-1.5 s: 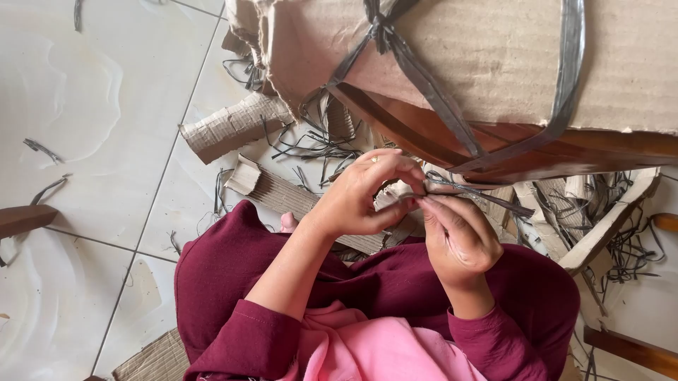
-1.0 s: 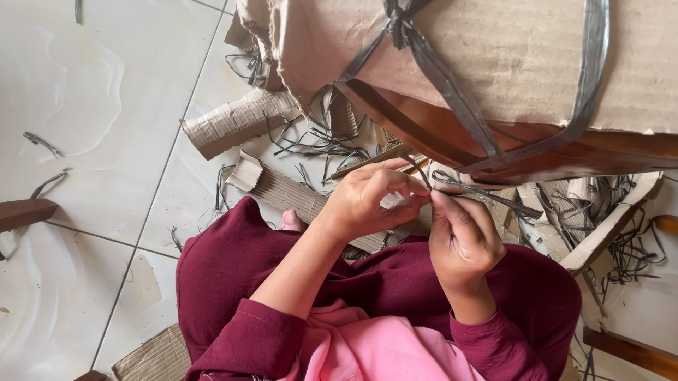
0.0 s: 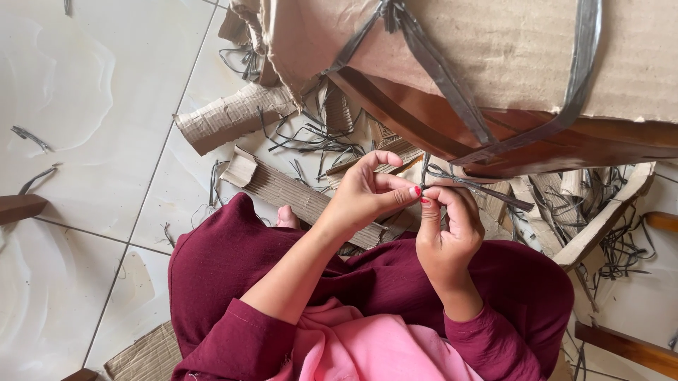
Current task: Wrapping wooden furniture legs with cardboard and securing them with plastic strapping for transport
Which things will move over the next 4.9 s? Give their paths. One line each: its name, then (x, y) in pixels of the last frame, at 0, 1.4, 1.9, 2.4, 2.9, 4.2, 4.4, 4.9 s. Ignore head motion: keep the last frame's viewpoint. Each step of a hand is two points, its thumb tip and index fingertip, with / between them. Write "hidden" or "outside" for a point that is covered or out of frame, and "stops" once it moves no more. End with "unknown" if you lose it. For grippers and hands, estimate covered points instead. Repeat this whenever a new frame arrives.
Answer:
grey plastic strap piece: hidden hidden hidden hidden (325, 180) (404, 218) (496, 286) (424, 221)
tangle of grey plastic straps: (312, 138) (312, 138) (312, 138) (312, 138) (319, 177) (321, 169) stops
left hand: (419, 194)/(402, 167) (382, 162)/(368, 137) (276, 151)/(263, 136) (258, 136)/(251, 125) (281, 140)/(273, 127) (382, 233)/(381, 221) (364, 210)/(360, 190) (384, 155)/(391, 146)
right hand: (428, 190)/(428, 195) (434, 203)/(447, 208) (334, 251)/(325, 239) (311, 157)/(316, 126) (323, 182)/(326, 177) (405, 223)/(402, 217) (470, 231)/(468, 232) (457, 181)/(457, 181)

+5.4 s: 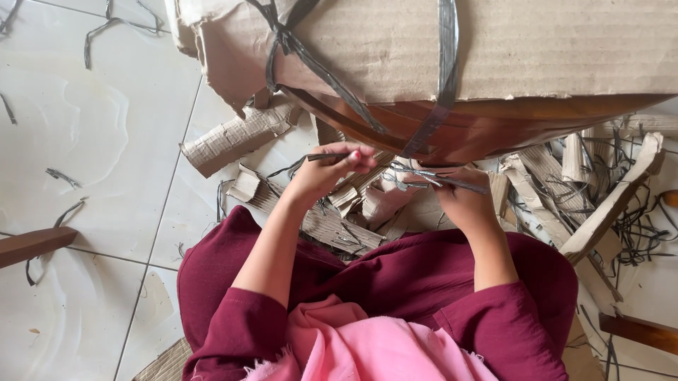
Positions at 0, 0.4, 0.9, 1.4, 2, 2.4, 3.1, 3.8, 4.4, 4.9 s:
grey plastic strap piece: (331, 157) (337, 167) (375, 218) (423, 214) (407, 210) (409, 197) (403, 193) (387, 194) (375, 185) (383, 188)
left hand: (361, 154)/(373, 148) (350, 181)/(355, 199) (373, 208)/(380, 211) (392, 212)/(405, 216) (401, 216)/(402, 215) (396, 208)/(403, 207) (392, 194)/(396, 187) (394, 211)/(393, 211) (350, 158)/(359, 164) (360, 136)/(371, 143)
right hand: (429, 169)/(425, 177) (422, 191)/(423, 190) (413, 207)/(411, 203) (403, 219)/(410, 224) (393, 225)/(399, 214) (401, 212)/(409, 207) (392, 206)/(394, 206) (389, 212)/(390, 212) (395, 212)/(400, 207) (397, 214)/(401, 221)

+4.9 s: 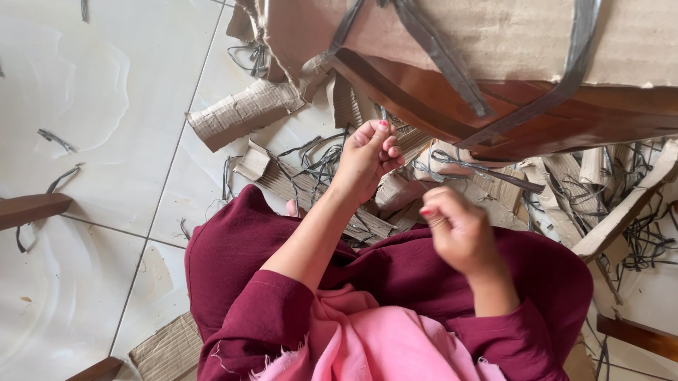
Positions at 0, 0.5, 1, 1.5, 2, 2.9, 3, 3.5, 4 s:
grey plastic strap piece: (406, 177) (398, 179) (406, 178) (403, 177) (424, 189) (408, 183) (406, 184) (418, 187) (415, 173)
left hand: (384, 120)/(394, 128) (405, 174)/(399, 156) (392, 176)/(399, 189) (391, 147)/(402, 166) (416, 187)/(416, 185) (413, 191)/(406, 187) (414, 190)/(409, 189) (418, 185)/(412, 184) (407, 193)/(410, 158)
right hand: (421, 205)/(424, 213) (425, 191)/(433, 200) (424, 195)/(431, 204) (396, 214)/(405, 223) (411, 213)/(419, 221) (410, 196)/(418, 185) (410, 193)/(420, 183) (414, 192)/(421, 192) (418, 186)/(419, 192)

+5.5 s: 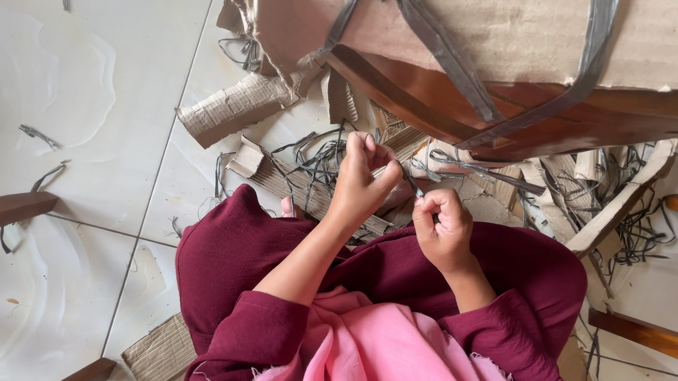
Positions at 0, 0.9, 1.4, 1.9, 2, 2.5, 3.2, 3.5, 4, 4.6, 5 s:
grey plastic strap piece: hidden hidden hidden (348, 189) (352, 190) (411, 195) (406, 179) (408, 181) (406, 160) (384, 149) (386, 172)
left hand: (392, 166)/(376, 150) (313, 129)/(321, 115) (326, 135)/(326, 119) (333, 178)/(341, 187) (339, 179)/(345, 188) (386, 190)/(383, 182) (401, 174)/(396, 158) (402, 173)/(396, 162) (407, 173)/(412, 156) (402, 177)/(398, 157) (399, 182)/(378, 189)
right hand: (422, 197)/(423, 209) (369, 222)/(363, 215) (334, 197)/(326, 178) (351, 200)/(342, 197) (367, 206)/(355, 197) (449, 231)/(435, 229) (423, 196)/(427, 193) (425, 191)/(429, 188) (426, 189)/(421, 200) (426, 187)/(425, 202) (428, 186)/(437, 179)

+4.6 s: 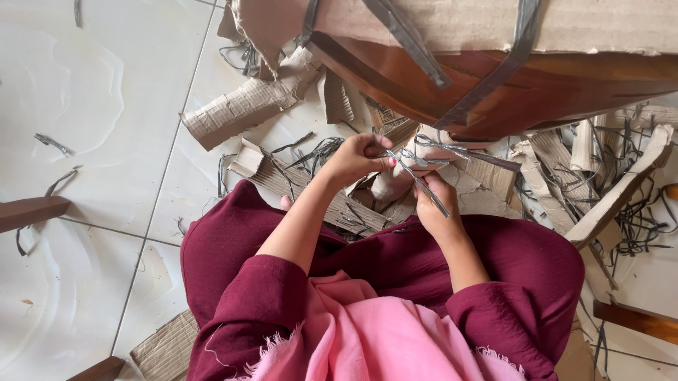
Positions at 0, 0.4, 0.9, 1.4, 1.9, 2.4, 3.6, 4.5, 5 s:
grey plastic strap piece: (377, 143) (380, 164) (391, 180) (393, 182) (394, 191) (414, 214) (407, 197) (387, 180) (391, 170)
left hand: (396, 169)/(391, 150) (393, 174)/(373, 181) (389, 210)/(384, 211) (393, 228)/(384, 230) (391, 231)/(388, 229) (392, 188)/(397, 187) (397, 186)/(396, 185) (388, 165)/(384, 157) (382, 178)/(386, 186)
right hand: (419, 178)/(419, 193) (421, 176)/(430, 169) (410, 182)/(411, 190) (399, 195)/(397, 194) (385, 194)/(392, 204) (395, 194)/(399, 198) (392, 187)/(401, 183) (385, 190)/(387, 191) (384, 193)/(385, 188)

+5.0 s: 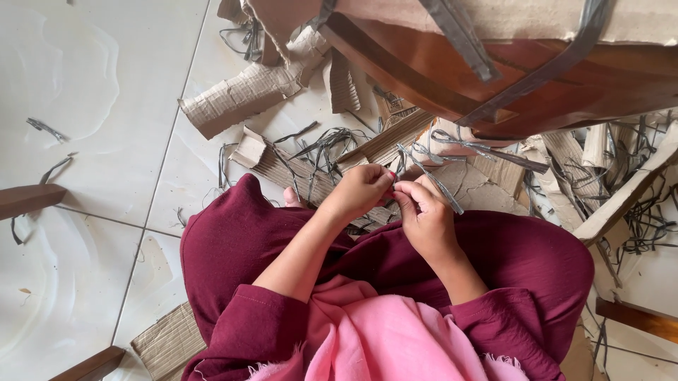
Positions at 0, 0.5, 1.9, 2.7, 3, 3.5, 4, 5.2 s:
grey plastic strap piece: (400, 167) (386, 165) (409, 172) (399, 187) (394, 197) (391, 193) (399, 186) (404, 182)
left hand: (390, 176)/(394, 183) (370, 141)/(380, 148) (405, 177)/(396, 174) (408, 179)/(406, 178) stops
right hand: (393, 192)/(394, 187) (391, 196)/(397, 189) (415, 184)/(419, 196) (385, 202)/(390, 206) (390, 200)/(395, 199) (388, 193)/(395, 160) (398, 193)/(404, 173) (394, 182)/(399, 184)

